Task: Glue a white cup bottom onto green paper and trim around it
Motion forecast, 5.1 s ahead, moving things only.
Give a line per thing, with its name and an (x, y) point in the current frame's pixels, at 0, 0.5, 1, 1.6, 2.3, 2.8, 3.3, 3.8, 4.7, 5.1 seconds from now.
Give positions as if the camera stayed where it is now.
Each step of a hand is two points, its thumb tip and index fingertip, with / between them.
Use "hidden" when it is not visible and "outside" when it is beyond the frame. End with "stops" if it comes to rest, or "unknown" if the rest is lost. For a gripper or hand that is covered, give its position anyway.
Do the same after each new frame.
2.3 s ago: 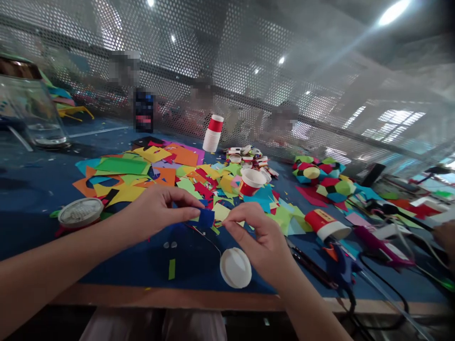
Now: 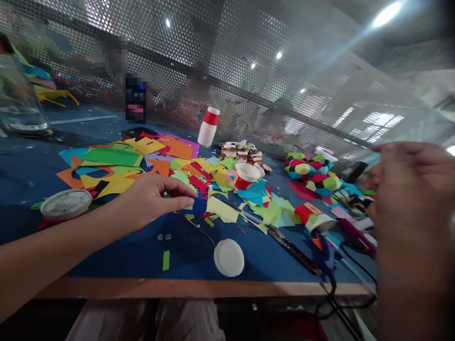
small dark blue paper piece: (200, 207) (199, 206) (200, 208) (201, 211) (204, 215) (207, 204) (206, 212) stops
light green paper strip with rounded tip: hidden hidden hidden hidden (260, 210) (190, 219) hidden hidden hidden hidden
left hand: (194, 198)/(195, 199) (193, 198)/(194, 199) (194, 203)/(194, 202) (195, 205)/(195, 205) (199, 210)/(198, 208) (202, 208)/(186, 206) (192, 211)/(194, 215) (196, 214)/(207, 212) (194, 219)/(206, 214) (196, 215)/(203, 210)

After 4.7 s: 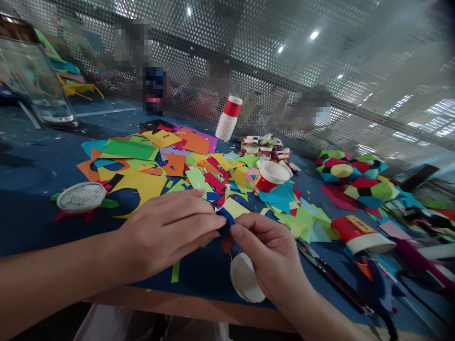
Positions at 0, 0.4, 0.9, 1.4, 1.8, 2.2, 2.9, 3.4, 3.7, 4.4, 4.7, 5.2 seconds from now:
light green paper strip with rounded tip: hidden hidden (205, 238) hidden hidden hidden (201, 245) (202, 243) (202, 246) (201, 249) (203, 245) hidden
left hand: (208, 230)/(224, 226) (211, 227)/(220, 221) (211, 217)/(218, 212) (213, 219)/(219, 210) (209, 215)/(220, 209) (212, 218)/(221, 209) (214, 219)/(220, 211) (213, 213)/(220, 217) (212, 216)/(220, 214) (213, 217)/(221, 218) (213, 219)/(220, 217) (212, 215)/(214, 224)
right hand: (227, 225)/(229, 240) (227, 224)/(228, 237) (228, 228)/(225, 240) (224, 231)/(220, 240) (225, 229)/(221, 241) (223, 231)/(219, 243) (224, 229)/(221, 240) (225, 228)/(222, 239) (226, 230)/(222, 240) (225, 231)/(222, 244) (225, 231)/(222, 242) (227, 231)/(229, 248)

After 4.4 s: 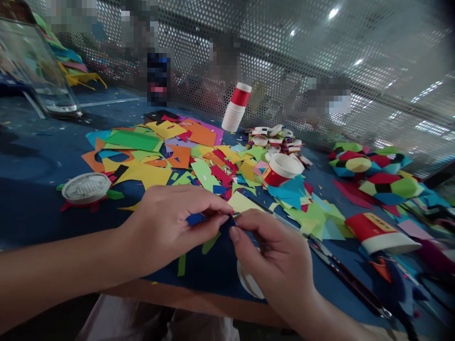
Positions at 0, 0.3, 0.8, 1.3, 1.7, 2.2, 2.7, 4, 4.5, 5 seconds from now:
light green paper strip with rounded tip: (209, 244) (211, 241) hidden hidden hidden hidden (220, 233) (220, 235) hidden hidden
left hand: (221, 212)/(230, 213) (222, 213)/(229, 211) (221, 209)/(223, 218) (217, 209)/(220, 223) (213, 210)/(220, 222) (220, 210)/(229, 214) (219, 207)/(222, 218) (226, 212)/(227, 216) (227, 213)/(226, 219) (220, 211)/(224, 222)
right hand: (234, 227)/(232, 240) (235, 226)/(232, 238) (236, 226)/(238, 245) (235, 226)/(234, 242) (237, 225)/(235, 241) (238, 223)/(235, 236) (238, 224)/(236, 237) (240, 222)/(235, 233) (240, 226)/(230, 229) (238, 228)/(230, 234)

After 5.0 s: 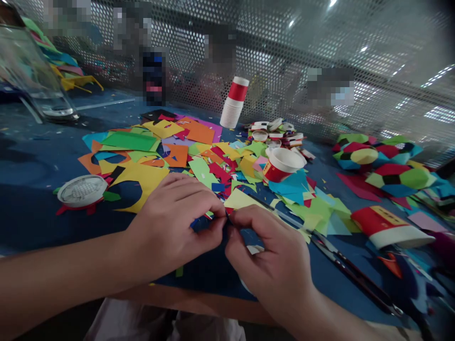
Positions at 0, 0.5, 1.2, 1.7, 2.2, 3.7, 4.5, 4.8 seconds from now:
left hand: (216, 210)/(219, 220) (213, 213)/(215, 222) (222, 210)/(224, 214) (221, 206)/(222, 218) (213, 203)/(221, 213) (219, 210)/(225, 213) (216, 208)/(216, 220) (221, 212)/(219, 220)

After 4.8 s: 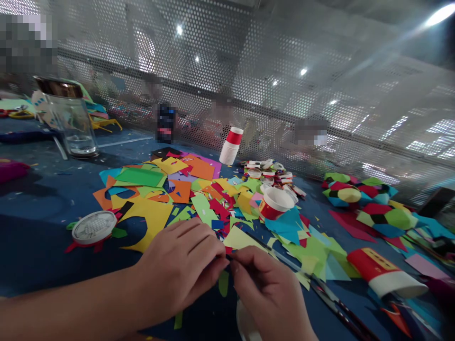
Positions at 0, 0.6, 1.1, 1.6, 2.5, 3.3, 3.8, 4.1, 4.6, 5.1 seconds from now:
small dark blue paper piece: (228, 260) (226, 257) (223, 263) (226, 264) (225, 263) (223, 266) (226, 259) (220, 255) (219, 263) (224, 253)
light green paper strip with rounded tip: (223, 283) (220, 282) (221, 291) (227, 290) (226, 289) (224, 290) (223, 279) (217, 274) (224, 283) (244, 250)
left hand: (222, 254)/(220, 261) (221, 247)/(222, 249) (221, 249)/(222, 255) (224, 253)/(222, 258) (217, 249)/(222, 257) (214, 238)/(216, 247) (219, 251)/(229, 252) (217, 235)/(214, 251) (218, 245)/(211, 248) (220, 259)/(221, 242)
right hand: (233, 262)/(227, 274) (229, 261)/(225, 273) (227, 261)/(226, 274) (230, 261)/(226, 271) (230, 258)/(226, 273) (233, 261)/(231, 278) (229, 256)/(225, 272) (223, 267)/(225, 285) (227, 272)/(235, 284) (238, 246)/(236, 257)

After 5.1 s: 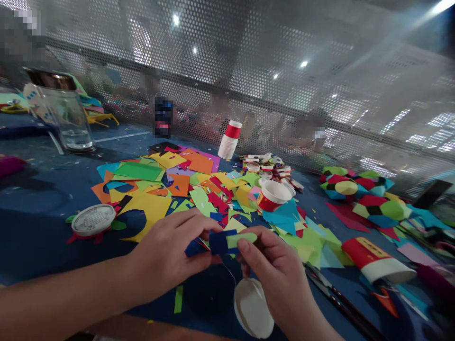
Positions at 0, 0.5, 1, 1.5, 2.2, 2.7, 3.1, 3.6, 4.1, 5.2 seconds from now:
small dark blue paper piece: (222, 242) (216, 228) (225, 246) (220, 234) (221, 249) (215, 227) (210, 230) (212, 234) (216, 234) (244, 282)
light green paper strip with rounded tip: (242, 240) (234, 226) (245, 245) (232, 227) (228, 221) (225, 218) (215, 217) (201, 215) (204, 218) (245, 249)
left hand: (218, 248)/(219, 232) (207, 232)/(213, 217) (217, 257)/(224, 237) (215, 237)/(207, 237) (211, 255)/(209, 263) (215, 236)/(215, 220) (215, 228)/(205, 223) (216, 231)/(210, 226) (221, 229)/(216, 230) (252, 264)/(244, 263)
right hand: (235, 235)/(234, 247) (301, 208)/(301, 246) (240, 242)/(238, 250) (235, 236)/(233, 237) (221, 265)/(227, 270) (280, 223)/(269, 230) (314, 237)/(308, 231) (314, 268)/(327, 282) (386, 271)/(381, 282) outside/(293, 340)

